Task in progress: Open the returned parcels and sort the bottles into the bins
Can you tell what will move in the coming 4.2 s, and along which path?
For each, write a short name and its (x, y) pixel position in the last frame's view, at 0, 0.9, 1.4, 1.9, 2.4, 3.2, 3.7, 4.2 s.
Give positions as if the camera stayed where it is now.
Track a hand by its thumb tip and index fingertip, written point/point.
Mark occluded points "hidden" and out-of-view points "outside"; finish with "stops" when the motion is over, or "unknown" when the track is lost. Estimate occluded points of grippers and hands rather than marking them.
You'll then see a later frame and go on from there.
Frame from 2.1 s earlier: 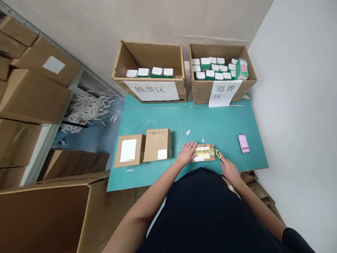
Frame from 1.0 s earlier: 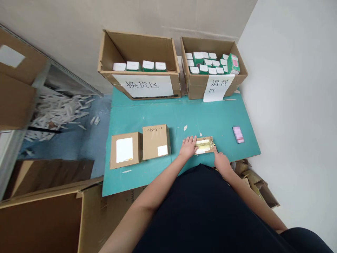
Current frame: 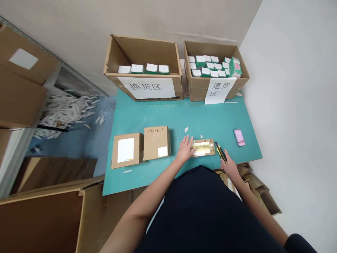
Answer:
yellow and black utility knife: (221, 152) (216, 147) (211, 128) (218, 144) (218, 150) (216, 148) (217, 150) (218, 154)
left hand: (195, 148)/(192, 137) (197, 137)/(193, 129) (201, 162)/(194, 144) (190, 153)/(192, 141) (194, 156)/(196, 140) stops
right hand: (222, 159)/(224, 150) (215, 150)/(215, 147) (211, 132)/(211, 130) (218, 147)/(219, 143) (221, 156)/(218, 147) (220, 156)/(216, 146) (221, 159)/(217, 148) (221, 161)/(218, 152)

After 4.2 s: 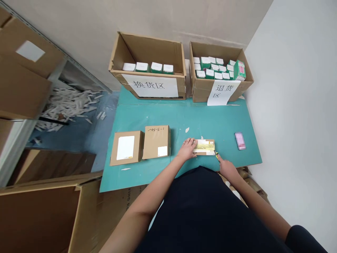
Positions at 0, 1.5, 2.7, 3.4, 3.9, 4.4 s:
yellow and black utility knife: (218, 157) (217, 157) (233, 139) stops
left hand: (195, 156)/(198, 141) (195, 156)/(198, 140) (193, 156)/(197, 150) (195, 154)/(199, 150) stops
right hand: (221, 164)/(218, 155) (220, 166)/(217, 154) (226, 146)/(227, 143) (204, 145)/(198, 141) (202, 144)/(197, 139) (203, 142)/(200, 141)

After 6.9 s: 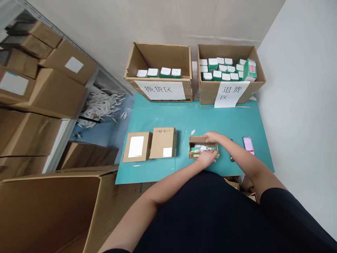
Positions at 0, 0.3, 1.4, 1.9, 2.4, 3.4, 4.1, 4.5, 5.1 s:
green and pink product box: (199, 150) (199, 150) (199, 150) (199, 150) (199, 150) (200, 152) (204, 149) stops
crumpled white paper slip: (203, 148) (203, 148) (204, 152) (203, 153) (202, 146) hidden hidden hidden (198, 139)
left hand: (213, 159)/(214, 154) (198, 157)/(199, 156) (192, 159)/(195, 157) (197, 158)/(199, 160) (198, 156)/(202, 155) (200, 156)/(199, 150) (200, 156)/(201, 148) (199, 157)/(200, 146) (197, 157)/(198, 140)
right hand: (206, 142)/(204, 139) (205, 141)/(205, 138) (211, 152)/(204, 148) (207, 154)/(207, 153) (208, 155)/(203, 148) (208, 156)/(200, 147) (208, 157)/(202, 145) (209, 158)/(208, 139) (212, 155)/(213, 142)

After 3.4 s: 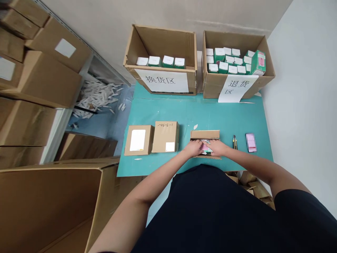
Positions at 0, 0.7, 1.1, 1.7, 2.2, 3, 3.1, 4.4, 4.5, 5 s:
green and pink product box: (206, 148) (209, 145) (210, 145) (210, 144) (224, 142) (222, 152) (221, 152) (197, 152) (198, 152) (193, 153)
left hand: (203, 152)/(202, 146) (203, 152)/(204, 143) (202, 152)/(203, 142) (200, 153)/(201, 136) (203, 150)/(199, 128) (219, 153)/(208, 137) (219, 152)/(207, 138) (195, 159)/(195, 146) (195, 157)/(196, 144) (197, 158)/(193, 143)
right hand: (211, 152)/(203, 142) (212, 152)/(206, 140) (212, 153)/(212, 134) (215, 151)/(217, 138) (232, 150)/(233, 137) (220, 161)/(231, 148) (218, 163)/(228, 150) (201, 151)/(197, 144) unknown

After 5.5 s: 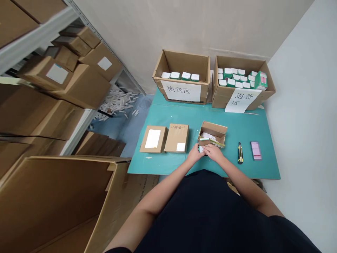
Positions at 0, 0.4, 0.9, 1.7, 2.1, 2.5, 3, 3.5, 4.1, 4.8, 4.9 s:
pale blue bottle with silver lid: hidden hidden hidden (203, 151) (203, 150) (206, 149) (212, 142) (209, 142) (205, 145) (207, 153) (207, 147)
left hand: (206, 152)/(201, 146) (204, 152)/(201, 146) (202, 152)/(201, 145) (199, 144)/(200, 146) (201, 143)/(199, 145) (201, 143)/(198, 146) (199, 144)/(199, 145) (202, 155)/(199, 138) (206, 162)/(203, 144) (199, 164)/(208, 152) (205, 164)/(205, 147)
right hand: (203, 149)/(201, 147) (203, 150)/(204, 148) (208, 150)/(204, 148) (205, 155)/(201, 147) (205, 156)/(202, 146) (206, 155)/(205, 145) (216, 141)/(219, 129) (214, 135)/(218, 127) (208, 143)/(208, 128) (217, 144)/(205, 136) (213, 143)/(206, 133)

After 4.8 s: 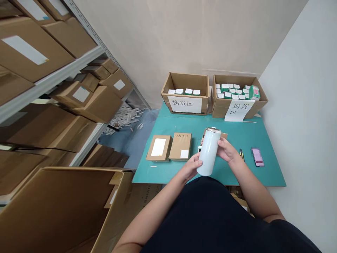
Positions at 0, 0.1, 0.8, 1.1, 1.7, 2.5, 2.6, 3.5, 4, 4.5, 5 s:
pale blue bottle with silver lid: (209, 152) (209, 147) (206, 151) (208, 148) (210, 163) (206, 152) (206, 151) (202, 154) (202, 155) hidden hidden
left hand: (203, 161)/(210, 153) (207, 162)/(207, 149) (200, 158)/(210, 153) (208, 160)/(206, 147) (207, 174)/(208, 160) (199, 150)/(201, 148) (198, 150)/(201, 150) (198, 149)/(198, 151) (200, 149)/(199, 152) (199, 150)/(201, 148) (203, 160)/(203, 154)
right hand: (216, 141)/(207, 138) (214, 141)/(208, 135) (212, 139)/(207, 135) (209, 140)/(209, 131) (212, 164)/(209, 149) (209, 155)/(209, 144) (208, 154)/(208, 143) (202, 159)/(199, 150) (202, 160)/(201, 151) (208, 152)/(209, 146) (208, 156)/(205, 155)

